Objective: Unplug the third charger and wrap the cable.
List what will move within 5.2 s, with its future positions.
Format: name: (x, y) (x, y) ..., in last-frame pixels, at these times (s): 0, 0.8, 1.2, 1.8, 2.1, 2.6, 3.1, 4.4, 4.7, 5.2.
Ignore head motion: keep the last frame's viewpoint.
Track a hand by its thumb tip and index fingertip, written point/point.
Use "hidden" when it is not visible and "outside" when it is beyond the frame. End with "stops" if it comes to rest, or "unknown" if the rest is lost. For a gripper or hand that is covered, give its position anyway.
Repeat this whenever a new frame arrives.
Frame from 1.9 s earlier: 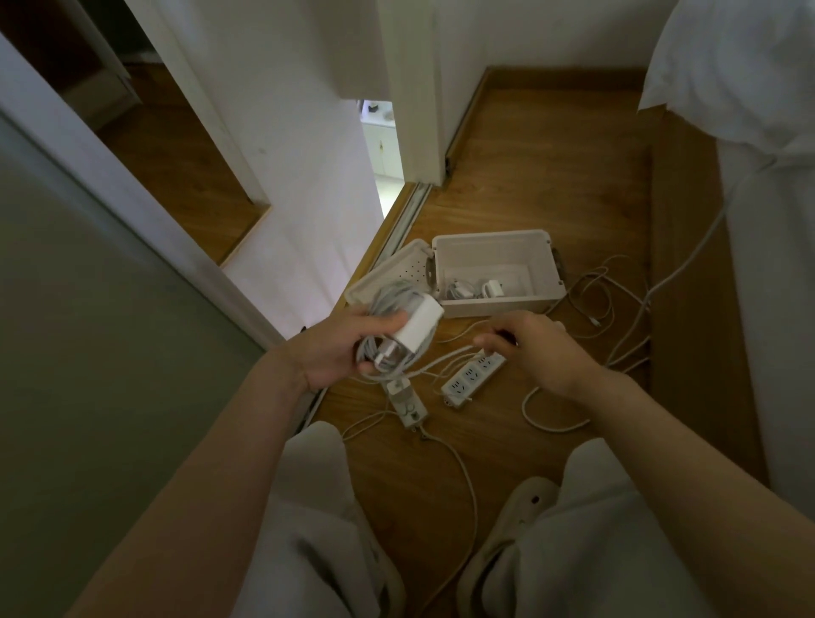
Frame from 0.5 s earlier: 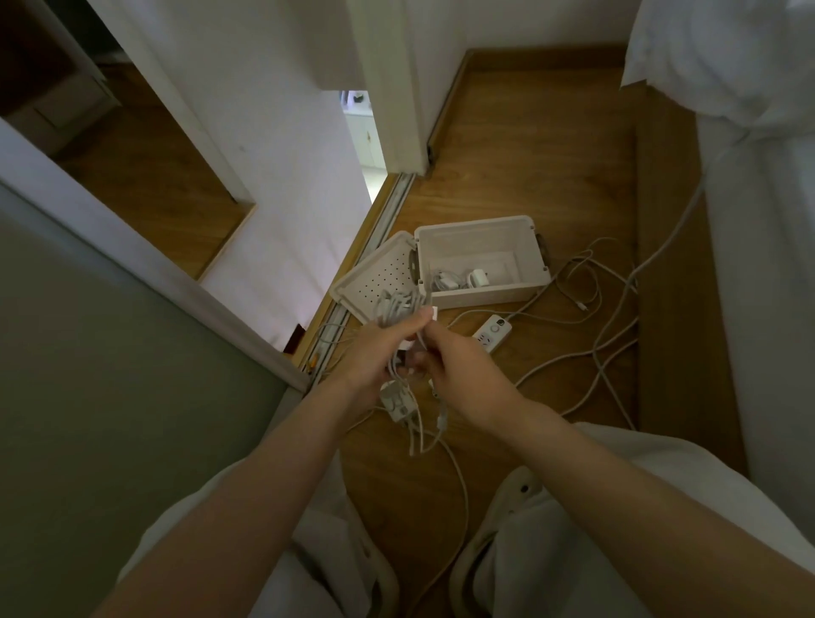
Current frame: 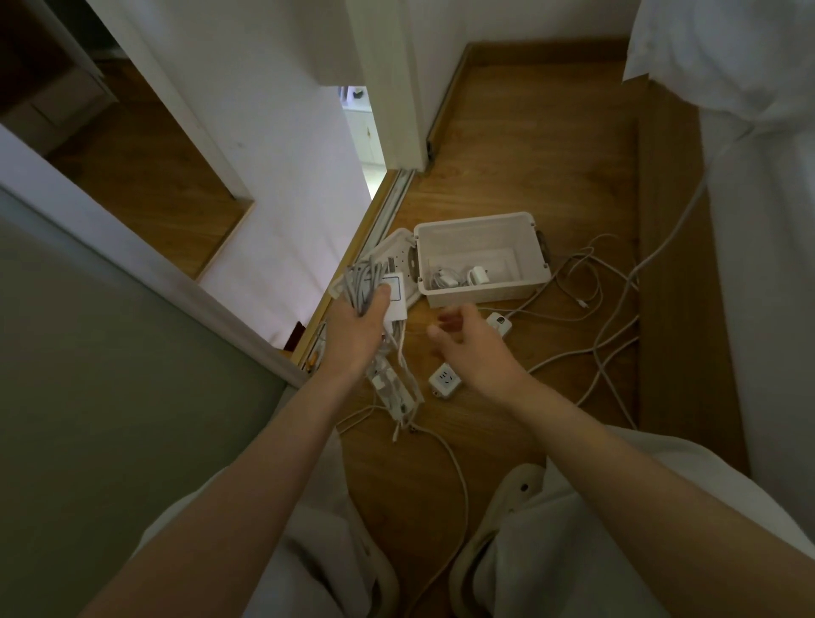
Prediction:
white charger with thick coiled cable: (381, 296) (373, 297) (408, 310) (422, 320) (424, 326) (417, 331) (423, 330) (413, 303) (411, 305) (421, 313)
left hand: (384, 282)/(392, 287) (375, 284)/(380, 281) (406, 293)/(419, 289) (410, 305)/(406, 301) (406, 320)/(412, 315) (404, 328)/(401, 329) (431, 334)/(431, 332) (392, 288)/(404, 285) (390, 289)/(409, 291) (403, 300)/(414, 305)
right hand: (428, 323)/(431, 313) (441, 346)/(437, 322) (423, 296)/(417, 304) (415, 311)/(429, 319) (413, 323)/(441, 315) (403, 342)/(426, 308) (418, 338)/(429, 301) (438, 349)/(414, 335) (453, 345)/(423, 326) (452, 324)/(432, 313)

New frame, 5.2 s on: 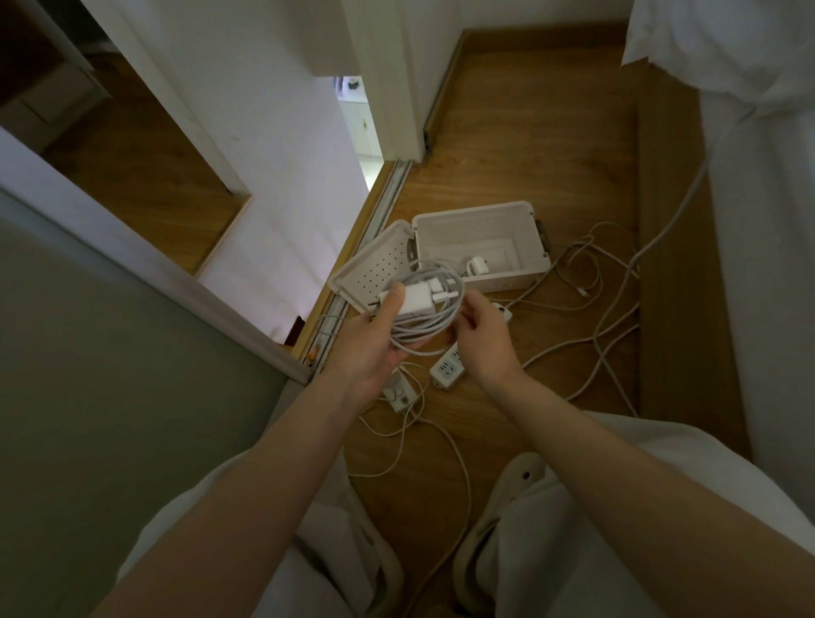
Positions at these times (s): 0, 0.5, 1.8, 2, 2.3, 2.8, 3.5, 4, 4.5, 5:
white charger with thick coiled cable: (420, 303) (412, 300) (421, 331) (419, 332) (423, 332) (398, 309) (406, 321) (403, 331) (407, 334) (410, 331)
left hand: (402, 290)/(413, 295) (394, 286)/(410, 286) (441, 328)/(432, 322) (423, 303)/(425, 317) (421, 296)/(438, 314) (391, 278)/(422, 291) (408, 290)/(430, 303) (409, 296)/(425, 322) (406, 306)/(417, 328) (419, 301)/(424, 323)
right hand: (452, 314)/(430, 303) (444, 322)/(428, 316) (434, 310)/(437, 341) (434, 318)/(444, 343) (438, 319)/(440, 343) (448, 330)/(435, 331) (434, 333)/(424, 329) (421, 324)/(423, 309) (403, 320)/(415, 318) (428, 338)/(428, 323)

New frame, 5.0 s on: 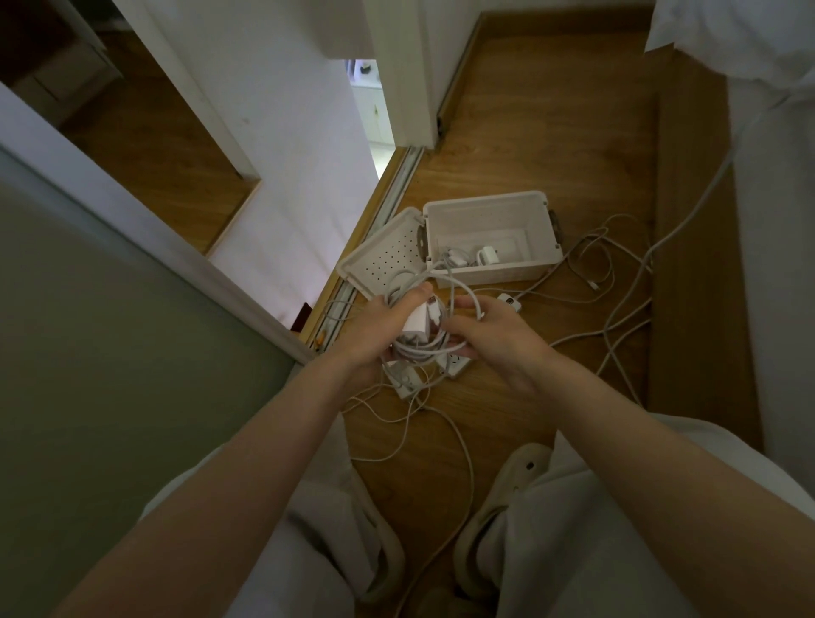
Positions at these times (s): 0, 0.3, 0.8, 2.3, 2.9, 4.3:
white charger with thick coiled cable: (422, 316) (427, 307) (419, 315) (416, 319) (405, 319) (419, 314)
left hand: (432, 286)/(435, 309) (416, 266)/(448, 289) (404, 274)/(432, 296) (393, 280)/(424, 300) (392, 286)/(405, 302) (399, 270)/(423, 294)
right hand: (439, 323)/(439, 309) (445, 312)/(444, 298) (439, 315)/(446, 278) (433, 311)/(430, 304) (430, 294)/(424, 299) (434, 317)/(423, 326)

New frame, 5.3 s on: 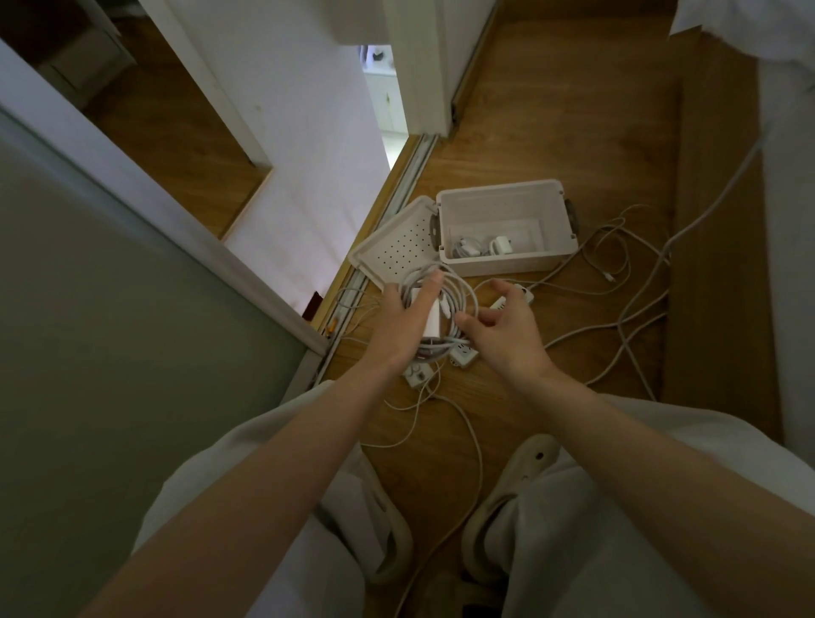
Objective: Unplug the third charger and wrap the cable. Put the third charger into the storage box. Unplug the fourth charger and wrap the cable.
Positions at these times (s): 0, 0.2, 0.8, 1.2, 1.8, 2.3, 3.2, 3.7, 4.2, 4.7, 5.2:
white charger with thick coiled cable: (433, 310) (433, 310) (438, 309) (440, 309) (507, 298) (441, 273) (493, 234) (532, 217) (529, 241) stops
left hand: (434, 268)/(425, 277) (425, 265)/(419, 277) (436, 262)/(432, 277) (433, 270)/(449, 296) (535, 320)/(506, 273) (430, 232)/(440, 249) (461, 227)/(459, 232) (465, 265)/(475, 246) (463, 262)/(476, 250) (455, 258)/(466, 247) (379, 305)/(382, 305)
right hand: (454, 312)/(488, 275) (453, 307)/(469, 247) (453, 309)/(447, 264) (458, 290)/(443, 266) (498, 275)/(485, 276) (448, 254)/(441, 278) (484, 237)/(488, 242) (524, 220)/(550, 211) (534, 240)/(545, 238) (494, 245)/(491, 235) (401, 343)/(391, 322)

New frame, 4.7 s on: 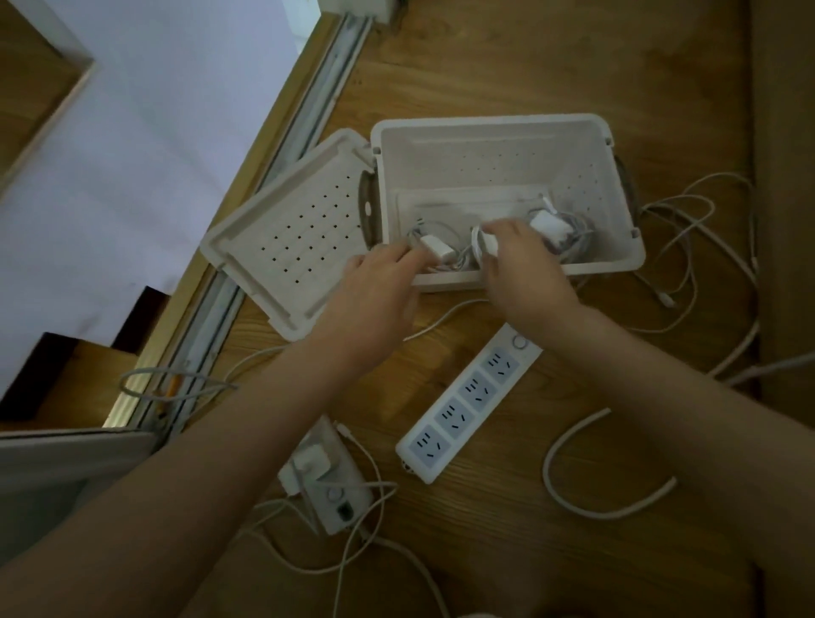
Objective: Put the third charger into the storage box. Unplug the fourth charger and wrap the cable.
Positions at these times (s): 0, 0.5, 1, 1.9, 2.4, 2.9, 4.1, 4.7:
large white 120W charger with cable: hidden (272, 388) (265, 399) (296, 380) (300, 379) (283, 381) (389, 253) hidden
white power strip with plugged-in adapters: (325, 471) (325, 471) (282, 481) (307, 452) (317, 449) (323, 447) (316, 467) (316, 467)
left hand: (414, 280)/(439, 255) (242, 398)/(255, 383) (225, 424)/(230, 415) (304, 423)/(284, 384) (313, 400)/(307, 375) (312, 399)/(309, 383) unknown
right hand: (492, 248)/(485, 225) (300, 466)/(277, 417) (279, 407)/(265, 391) (296, 395)/(302, 378) (306, 384)/(299, 363) (293, 387)/(276, 360) (408, 272)/(282, 117) unknown

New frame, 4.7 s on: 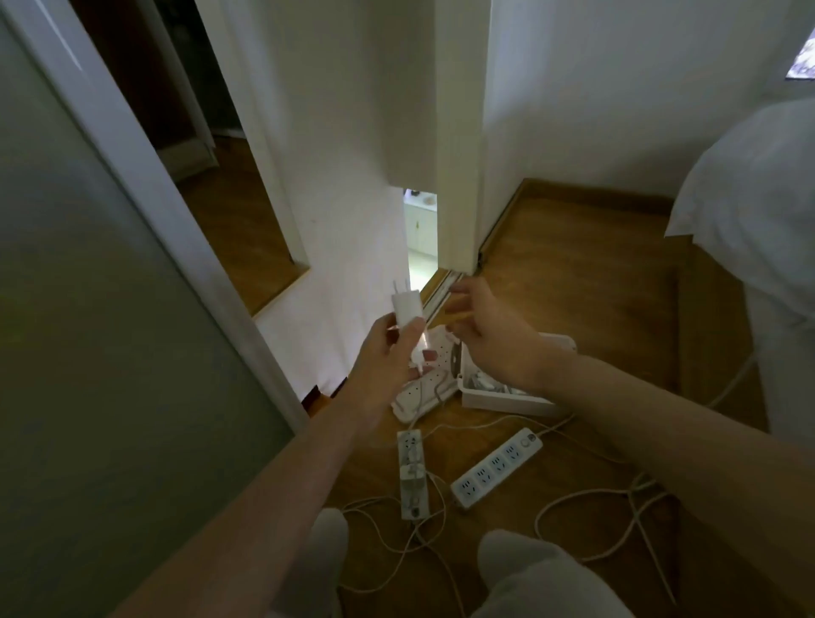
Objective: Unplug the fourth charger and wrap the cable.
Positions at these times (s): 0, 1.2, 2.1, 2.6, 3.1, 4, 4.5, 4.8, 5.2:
large white 120W charger with cable: (409, 312) (391, 259) (337, 315) (390, 327) (389, 323) (391, 348) (388, 389) (357, 386) (382, 397)
white plastic storage box: (516, 376) (505, 402) (554, 377) (517, 401) stops
left hand: (420, 316)/(414, 308) (363, 243)/(396, 272) (339, 302)/(355, 319) (384, 320)/(398, 328) (395, 321)/(403, 320) (380, 328)/(416, 350) (378, 361)/(418, 377) (378, 382)/(358, 374) (408, 404)/(380, 366)
right hand: (453, 326)/(441, 286) (477, 375)/(467, 391) (479, 362)/(470, 375) (390, 404)/(395, 393) (408, 426)/(406, 382) (450, 387)/(446, 382) (451, 405)/(439, 400) (441, 410)/(458, 420) (431, 406)/(425, 386)

